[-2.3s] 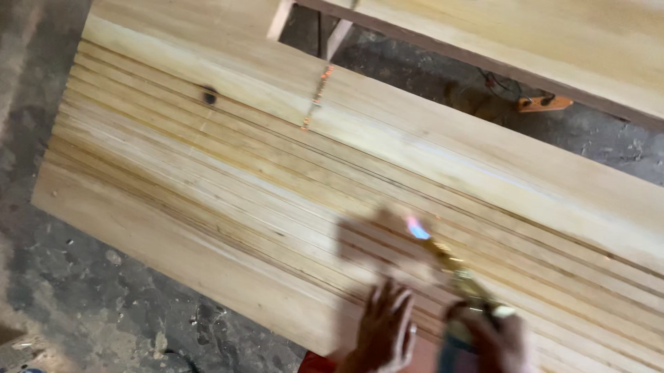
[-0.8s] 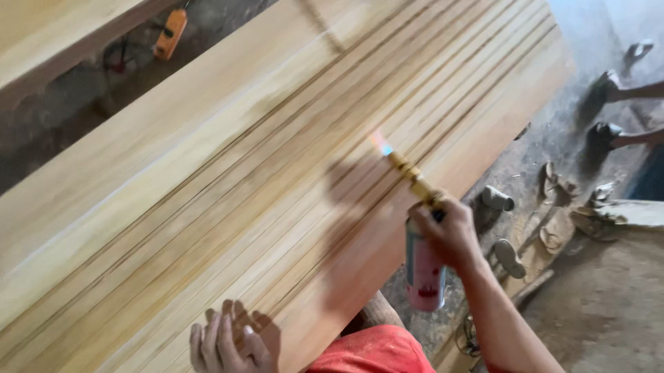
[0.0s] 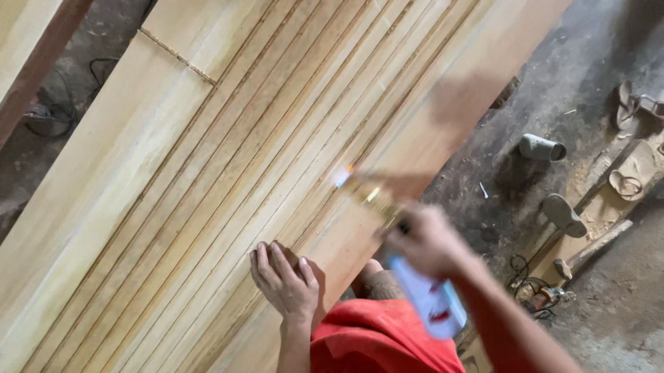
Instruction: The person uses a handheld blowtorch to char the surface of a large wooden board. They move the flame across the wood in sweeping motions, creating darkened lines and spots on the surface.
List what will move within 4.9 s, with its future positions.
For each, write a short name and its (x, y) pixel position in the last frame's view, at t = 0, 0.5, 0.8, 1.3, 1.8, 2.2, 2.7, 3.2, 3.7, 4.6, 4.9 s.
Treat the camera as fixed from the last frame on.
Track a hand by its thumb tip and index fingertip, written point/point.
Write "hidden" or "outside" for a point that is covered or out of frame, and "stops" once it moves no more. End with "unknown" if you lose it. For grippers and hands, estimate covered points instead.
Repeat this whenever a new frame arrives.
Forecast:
brass blowtorch with blue and white gas canister: (415, 276) (438, 230) (445, 212) (497, 80) (528, 72) (532, 43) outside outside (432, 39) (328, 89) (321, 108)
left hand: (299, 257)/(271, 243) (311, 245)/(283, 233) (317, 228)/(286, 218) (347, 178)/(316, 167) (346, 176)/(316, 165) (344, 174)/(313, 163) (342, 170)/(312, 163) (333, 173)/(302, 168) (329, 175)/(296, 173) (252, 250)/(229, 253) (254, 253)/(232, 255)
right hand: (382, 235)/(386, 228) (413, 182)/(411, 169) (419, 168)/(415, 165) (490, 25)/(487, 36) (519, 19)/(510, 21) outside outside outside outside/(391, 4) (286, 50)/(273, 50) (283, 79)/(270, 75)

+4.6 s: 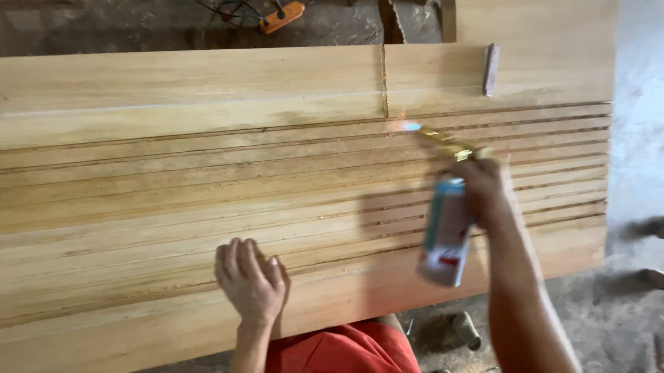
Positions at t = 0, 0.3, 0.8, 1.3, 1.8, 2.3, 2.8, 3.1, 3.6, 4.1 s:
brass blowtorch with blue and white gas canister: (448, 209) (435, 215) (398, 245) (189, 359) (229, 368) (312, 365) (117, 371) outside outside outside
left hand: (272, 253)/(250, 239) (268, 257)/(246, 241) (231, 274)/(200, 258) (129, 306)/(91, 300) (110, 310)/(73, 302) (94, 315)/(64, 302) (50, 320)/(18, 307) outside outside outside
right hand: (448, 168)/(438, 158) (430, 178)/(422, 167) (398, 194)/(398, 190) (173, 311)/(174, 301) (216, 317)/(220, 300) (299, 307)/(301, 296) (97, 317)/(110, 302) outside outside outside

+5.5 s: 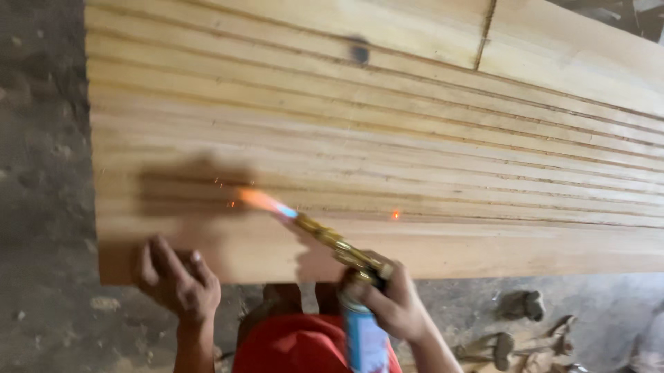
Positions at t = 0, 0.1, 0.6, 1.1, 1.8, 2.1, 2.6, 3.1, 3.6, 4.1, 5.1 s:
brass blowtorch with blue and white gas canister: (364, 332) (406, 323) (343, 319) (278, 305) (337, 257) (337, 239) (473, 228) (487, 222) (483, 234) (514, 234) (571, 190)
left hand: (197, 254)/(158, 236) (198, 254)/(157, 237) (196, 244)/(159, 231) (159, 251)/(117, 236) (179, 235)/(140, 218) (233, 215)/(193, 197) (322, 205)/(292, 186) (395, 179)/(389, 152) (401, 184)/(393, 153) (440, 188)/(438, 165) (504, 183)/(504, 164)
right hand: (365, 290)/(355, 276) (410, 285)/(396, 270) (336, 273)/(328, 267) (290, 253)/(283, 248) (356, 198)/(350, 204) (346, 185)/(351, 194) (485, 190)/(481, 193) (499, 181)/(494, 181) (494, 201)/(481, 206) (517, 205)/(508, 195) (587, 171)/(577, 171)

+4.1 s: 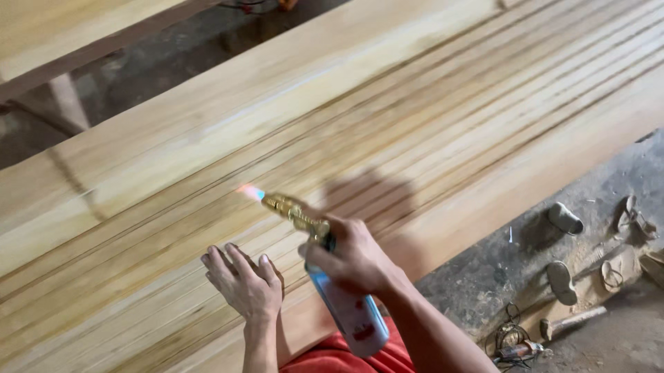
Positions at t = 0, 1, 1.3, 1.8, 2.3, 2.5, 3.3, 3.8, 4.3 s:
brass blowtorch with blue and white gas canister: (338, 293) (487, 127) (484, 156) (605, 68) (579, 116) (643, 86) (616, 114) (603, 133) (610, 141)
left hand: (266, 256)/(230, 244) (368, 185)/(345, 167) (329, 209)/(307, 187) (385, 142)/(347, 142) (455, 165)/(436, 144) (478, 155)/(460, 133) (535, 154)/(565, 131) (607, 163)/(578, 144) (612, 168)/(588, 148)
right hand: (322, 252)/(322, 234) (496, 82)/(488, 86) (456, 114)/(448, 95) (628, 34)/(620, 39) (585, 94)/(572, 93) (654, 62)/(643, 61) (633, 89)/(621, 84) (636, 107)/(647, 93) (647, 109)/(648, 106)

